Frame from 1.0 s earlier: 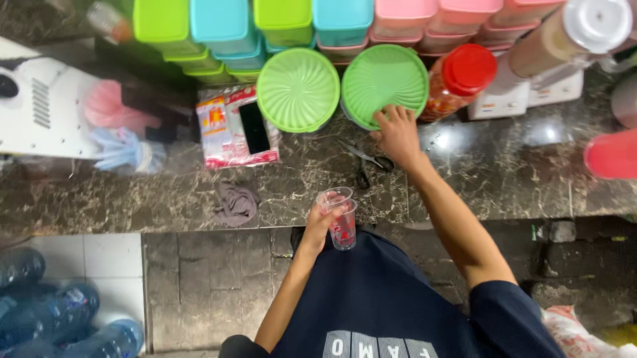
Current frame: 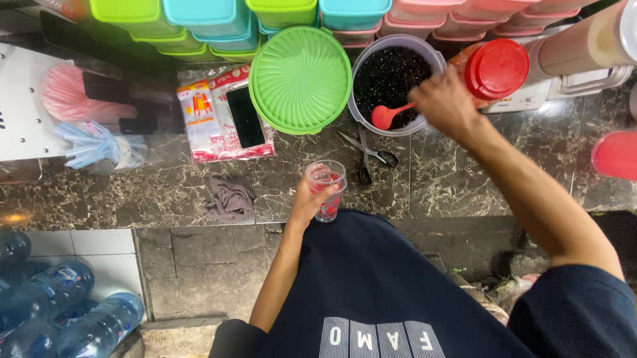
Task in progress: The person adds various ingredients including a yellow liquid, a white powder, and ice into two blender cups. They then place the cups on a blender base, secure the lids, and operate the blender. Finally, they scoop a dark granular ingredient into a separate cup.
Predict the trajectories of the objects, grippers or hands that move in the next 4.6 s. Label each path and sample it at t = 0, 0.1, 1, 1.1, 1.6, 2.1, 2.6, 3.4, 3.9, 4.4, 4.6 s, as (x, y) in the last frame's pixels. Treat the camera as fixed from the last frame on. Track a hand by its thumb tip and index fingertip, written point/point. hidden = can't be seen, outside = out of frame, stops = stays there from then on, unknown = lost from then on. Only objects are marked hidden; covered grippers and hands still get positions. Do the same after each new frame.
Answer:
red plastic scoop: (390, 114) (381, 116) (380, 114) (379, 113) (378, 107) (389, 112) (381, 114) (401, 117) (416, 109) (427, 118) (427, 118)
clear plastic cup with red print: (325, 185) (333, 183) (347, 170) (346, 167) (340, 167) (336, 166) (351, 169) (357, 153) (386, 146) (445, 185) (463, 164)
clear plastic cup with red print: (326, 204) (332, 202) (343, 192) (343, 190) (337, 191) (333, 189) (345, 188) (352, 167) (340, 188) (330, 205) (328, 196)
left hand: (337, 189)/(325, 167) (343, 187)/(331, 163) (358, 181)/(344, 154) (357, 180)/(343, 153) (352, 178)/(335, 151) (347, 176)/(331, 151) (362, 179)/(347, 149) (372, 168)/(351, 135) (379, 157)/(361, 122) (348, 204)/(338, 173) (327, 178)/(324, 163)
right hand: (423, 108)/(417, 99) (412, 119)/(408, 111) (401, 131)/(402, 131) (401, 128)/(399, 129) (402, 122)/(398, 123) (406, 121)/(399, 117) (401, 126)/(400, 128) (421, 136)/(414, 127) (412, 134)/(401, 111) (405, 185)/(433, 164) (421, 167)/(460, 142)

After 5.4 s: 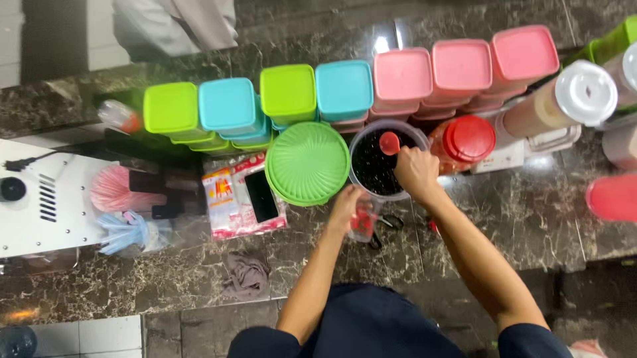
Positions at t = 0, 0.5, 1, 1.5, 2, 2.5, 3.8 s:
red plastic scoop: (393, 147) (406, 144) (381, 142) (377, 146) (386, 157) (379, 174) (368, 151)
clear plastic cup with red print: (363, 218) (375, 266) (354, 203) (360, 197) (342, 216) (348, 203) (458, 223)
left hand: (363, 187)/(365, 188) (357, 226)/(392, 241) (366, 208)/(352, 185) (372, 203)/(362, 180) (353, 220)/(335, 199) (363, 218)/(342, 190) (346, 256)/(336, 237)
right hand: (407, 159)/(407, 159) (413, 160)/(413, 159) (389, 157)/(390, 157) (386, 156)/(382, 151) (406, 169)/(398, 164) (401, 207)/(394, 187) (443, 224)/(478, 204)

